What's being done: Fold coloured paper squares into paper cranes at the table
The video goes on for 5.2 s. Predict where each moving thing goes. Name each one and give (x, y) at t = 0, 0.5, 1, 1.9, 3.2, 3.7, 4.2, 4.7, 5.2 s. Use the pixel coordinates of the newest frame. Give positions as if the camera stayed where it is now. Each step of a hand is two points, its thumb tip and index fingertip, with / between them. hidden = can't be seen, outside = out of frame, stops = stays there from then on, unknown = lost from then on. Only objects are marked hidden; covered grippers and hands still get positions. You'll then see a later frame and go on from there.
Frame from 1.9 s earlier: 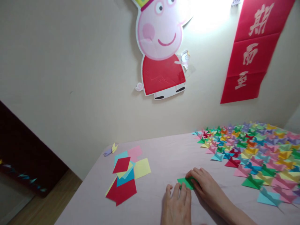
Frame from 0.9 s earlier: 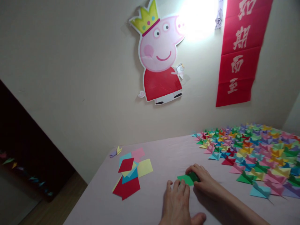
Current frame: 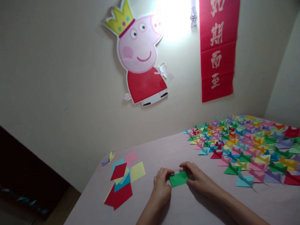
left hand: (166, 190)/(174, 176) (174, 178)/(181, 179) (172, 182)/(179, 177) (179, 205)/(178, 183) (191, 208)/(180, 183) (190, 209)/(180, 188) (175, 183)/(175, 177) (166, 192)/(173, 176) (172, 190)/(172, 177)
right hand: (192, 182)/(180, 169) (192, 192)/(184, 187) (192, 190)/(180, 181) (179, 175)/(179, 178) (180, 178)/(176, 176) (189, 181)/(178, 171) (186, 180)/(178, 169) (188, 182)/(178, 171) (188, 184)/(177, 177)

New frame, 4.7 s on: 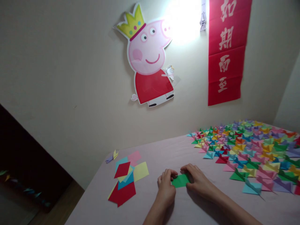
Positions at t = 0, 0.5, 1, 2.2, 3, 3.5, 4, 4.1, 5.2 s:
green origami paper: (181, 181) (180, 182) (176, 177) (171, 169) (174, 172) (173, 172) (173, 160) (173, 161) (176, 168)
left hand: (169, 193)/(177, 178) (175, 192)/(176, 179) (182, 189)/(178, 178) (170, 166)/(167, 159) (172, 168)/(173, 170) (172, 167)/(172, 171) (175, 168)/(177, 170) stops
right hand: (192, 185)/(182, 173) (192, 187)/(181, 179) (181, 177)/(181, 176) (178, 168)/(176, 170) (176, 168)/(177, 170) (176, 168)/(177, 172) (177, 167)/(179, 172) (175, 171)/(176, 174) (176, 167)/(180, 170)

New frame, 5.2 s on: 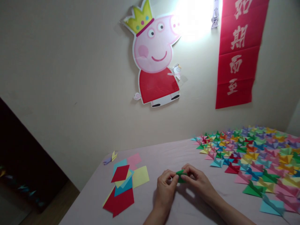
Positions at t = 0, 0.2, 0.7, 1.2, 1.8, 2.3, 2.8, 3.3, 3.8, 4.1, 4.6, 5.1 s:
green origami paper: (180, 176) (180, 179) (180, 178) (181, 182) (182, 180) (186, 184) (188, 187) (188, 183) stops
left hand: (178, 175)/(180, 181) (176, 174)/(177, 180) (180, 178)/(179, 178) (183, 180)/(184, 184) (186, 181)/(184, 187) (181, 198)/(185, 194) (188, 206)/(190, 191) (189, 209)/(191, 189) (188, 211)/(191, 191) (187, 210)/(189, 194) (188, 212)/(189, 196) (191, 214)/(191, 193)
right hand: (181, 175)/(185, 178) (180, 176)/(185, 180) (180, 176)/(182, 180) (179, 175)/(181, 179) (181, 172)/(185, 179) (183, 174)/(186, 180) (187, 177)/(185, 177) (194, 179)/(191, 176) (192, 181)/(192, 187) (189, 181)/(192, 187) (189, 180)/(190, 183) (188, 180)/(189, 183)

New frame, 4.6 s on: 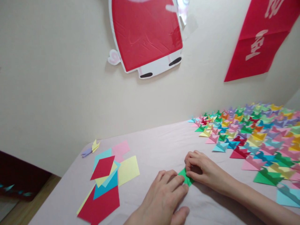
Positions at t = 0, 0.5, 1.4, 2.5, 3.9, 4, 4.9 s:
left hand: (189, 214)/(190, 193) (192, 216)/(193, 189) (193, 215)/(193, 189) (182, 193)/(186, 187) (176, 181)/(180, 185) stops
right hand: (188, 171)/(190, 175) (187, 171)/(189, 175) (192, 173)/(186, 170) (194, 180)/(190, 187) (188, 181)/(189, 186) (188, 180)/(189, 185) (191, 180)/(188, 182)

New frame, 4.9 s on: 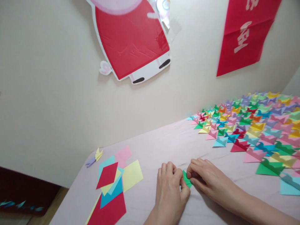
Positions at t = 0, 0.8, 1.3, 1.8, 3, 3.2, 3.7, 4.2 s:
left hand: (178, 181)/(183, 183) (178, 183)/(184, 179) (178, 186)/(183, 179) (180, 187)/(184, 178) (183, 199)/(192, 192) (182, 198)/(191, 194) (184, 196)/(192, 192) (185, 197)/(193, 193)
right hand: (194, 179)/(191, 181) (198, 182)/(188, 179) (195, 180)/(187, 179) (193, 179)/(187, 177) (192, 183)/(195, 188) (191, 178)/(195, 183) (193, 177)/(193, 181) (193, 177)/(193, 181)

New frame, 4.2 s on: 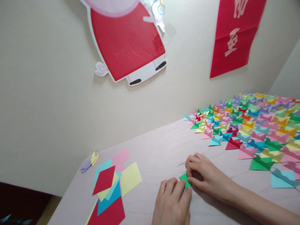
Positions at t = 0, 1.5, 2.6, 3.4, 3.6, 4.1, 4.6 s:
green origami paper: (185, 181) (184, 177) (177, 180) stops
left hand: (184, 197)/(192, 192) (191, 199)/(193, 182) (172, 183)/(177, 186) (171, 183)/(177, 183) stops
right hand: (191, 177)/(191, 181) (193, 175)/(191, 179) (183, 176)/(182, 181) (182, 176)/(181, 179) (181, 176)/(182, 179) (184, 178)/(180, 176) (188, 173)/(180, 176)

